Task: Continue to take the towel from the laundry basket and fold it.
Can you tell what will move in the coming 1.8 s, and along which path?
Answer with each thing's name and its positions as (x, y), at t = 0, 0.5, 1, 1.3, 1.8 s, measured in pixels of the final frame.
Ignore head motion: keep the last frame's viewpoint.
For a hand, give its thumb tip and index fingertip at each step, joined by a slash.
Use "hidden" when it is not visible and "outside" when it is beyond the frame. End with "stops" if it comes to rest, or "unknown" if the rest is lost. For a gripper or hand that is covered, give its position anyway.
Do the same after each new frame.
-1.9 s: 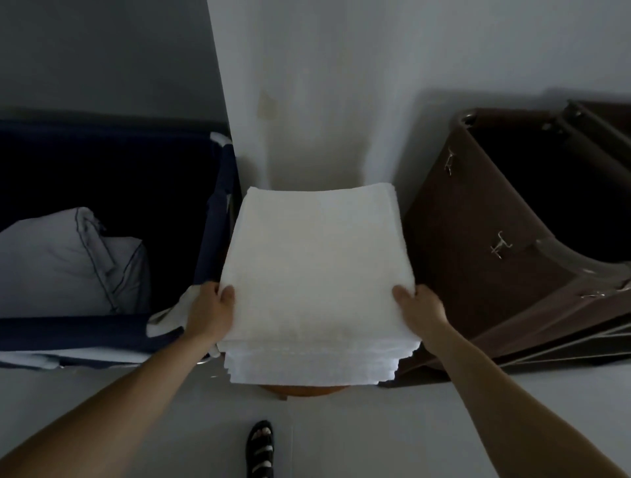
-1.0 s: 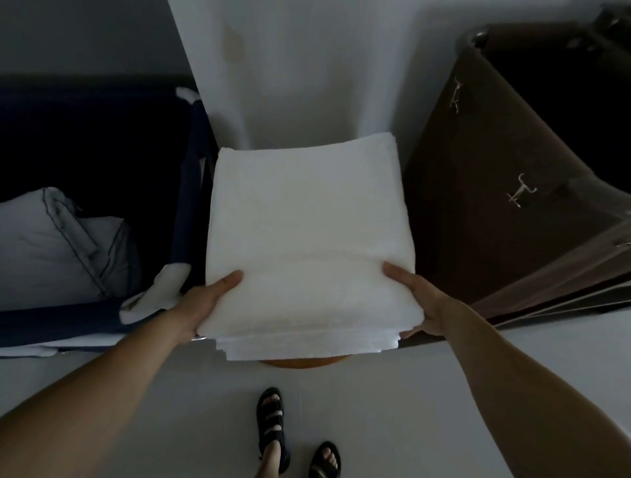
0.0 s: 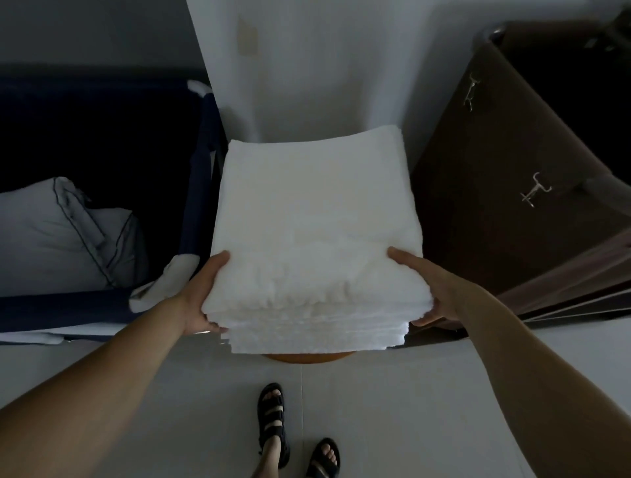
left hand: (233, 252)/(246, 278) (238, 272)/(240, 277) (243, 270)/(248, 271) (232, 254)/(241, 266) (208, 270)/(238, 316)
right hand: (388, 255)/(392, 273) (389, 263)/(391, 283) (394, 259)/(388, 274) (396, 240)/(389, 252) (396, 222)/(387, 235)

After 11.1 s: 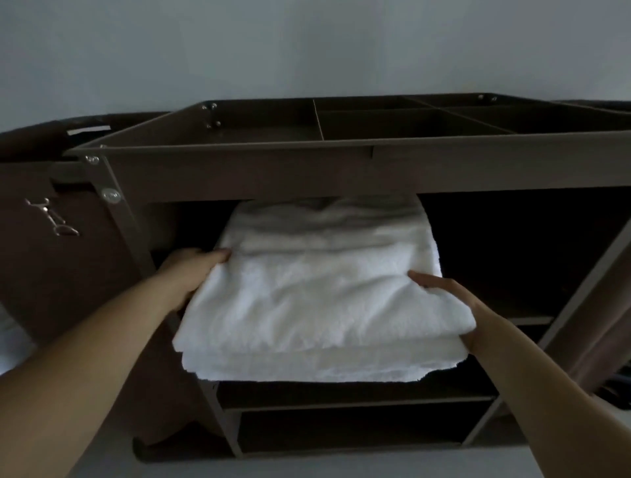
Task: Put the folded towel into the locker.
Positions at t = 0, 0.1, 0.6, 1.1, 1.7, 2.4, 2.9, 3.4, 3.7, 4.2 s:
stack of folded white towels: (323, 291) (325, 288) (307, 268) (287, 259) (281, 256) stops
left hand: (236, 248)/(221, 256) (251, 254)/(232, 232) (275, 346)/(306, 273) (267, 317)/(278, 242) (240, 321)/(255, 252) outside outside outside outside outside
right hand: (401, 280)/(401, 293) (401, 273)/(401, 286) (384, 235)/(385, 245) (372, 236)/(360, 248) (367, 228)/(356, 241) outside/(45, 288) outside outside outside outside/(21, 269)

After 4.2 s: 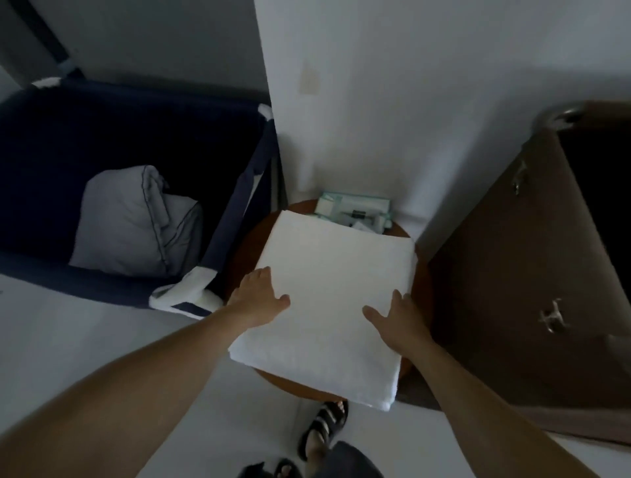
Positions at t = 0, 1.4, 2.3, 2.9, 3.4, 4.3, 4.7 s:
stack of folded white towels: (327, 304) (329, 299) (321, 337) outside hidden hidden outside
left hand: (290, 295)/(269, 268) (280, 264)/(283, 274) (265, 290)/(272, 294) (324, 476)/(344, 436) unknown
right hand: (364, 304)/(397, 289) (386, 299)/(374, 307) (391, 351)/(387, 350) outside unknown

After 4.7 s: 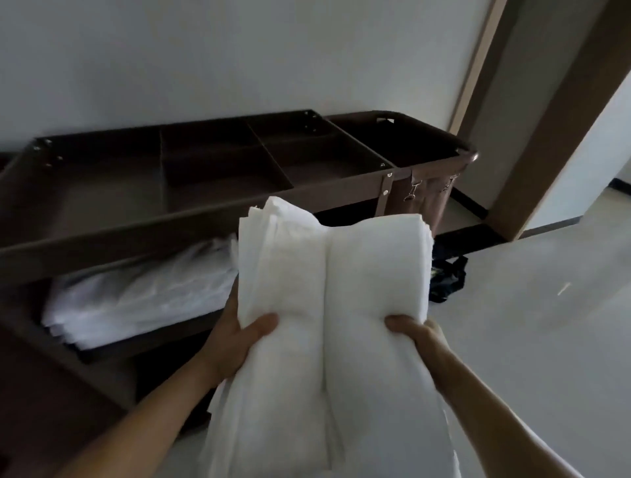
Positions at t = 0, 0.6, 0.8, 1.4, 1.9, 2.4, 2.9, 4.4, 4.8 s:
stack of folded white towels: (330, 340) (331, 287) (320, 287) (314, 285) (322, 280) (319, 276) (319, 276) (323, 260) (302, 246)
left hand: (275, 317)/(255, 273) (292, 274)/(272, 257) (270, 252)/(252, 254) (273, 255)/(234, 244) (353, 297)/(346, 249) (353, 295)/(347, 248) (340, 292)/(325, 255) (299, 276)/(271, 272) (268, 250)/(238, 259)
right hand: (387, 334)/(385, 314) (359, 263)/(359, 245) (347, 243)/(349, 240) (337, 226)/(351, 222) (365, 247)/(363, 231) (372, 316)/(373, 307) (373, 312)/(369, 300) (346, 272)/(370, 264) (325, 237)/(341, 242)

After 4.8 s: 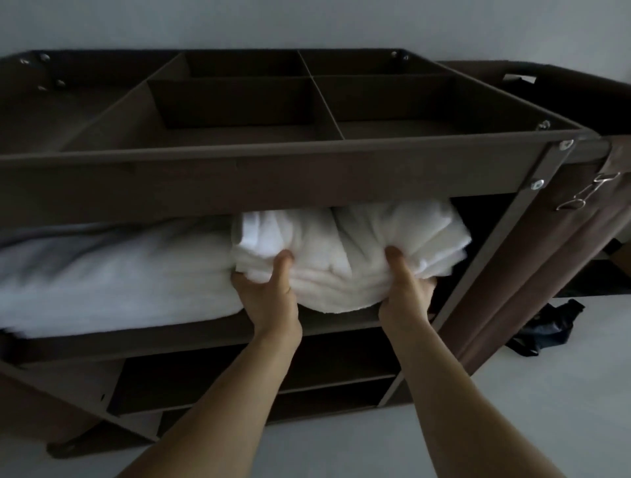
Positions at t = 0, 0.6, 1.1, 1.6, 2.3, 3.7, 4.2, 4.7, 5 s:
stack of folded white towels: (345, 254) (356, 254) (350, 254) (351, 256) (351, 255) (368, 251) stops
left hand: (288, 251)/(243, 254) (295, 279)/(253, 264) (327, 276)/(299, 210) (332, 282)/(284, 214) (303, 215)/(286, 202) (231, 243)/(217, 206) (199, 286)/(195, 241) unknown
right hand: (389, 247)/(412, 257) (352, 281)/(375, 247) (346, 245)/(363, 216) (357, 238)/(389, 206) (357, 214)/(373, 180) (258, 235)/(263, 202) (213, 281)/(234, 242) unknown

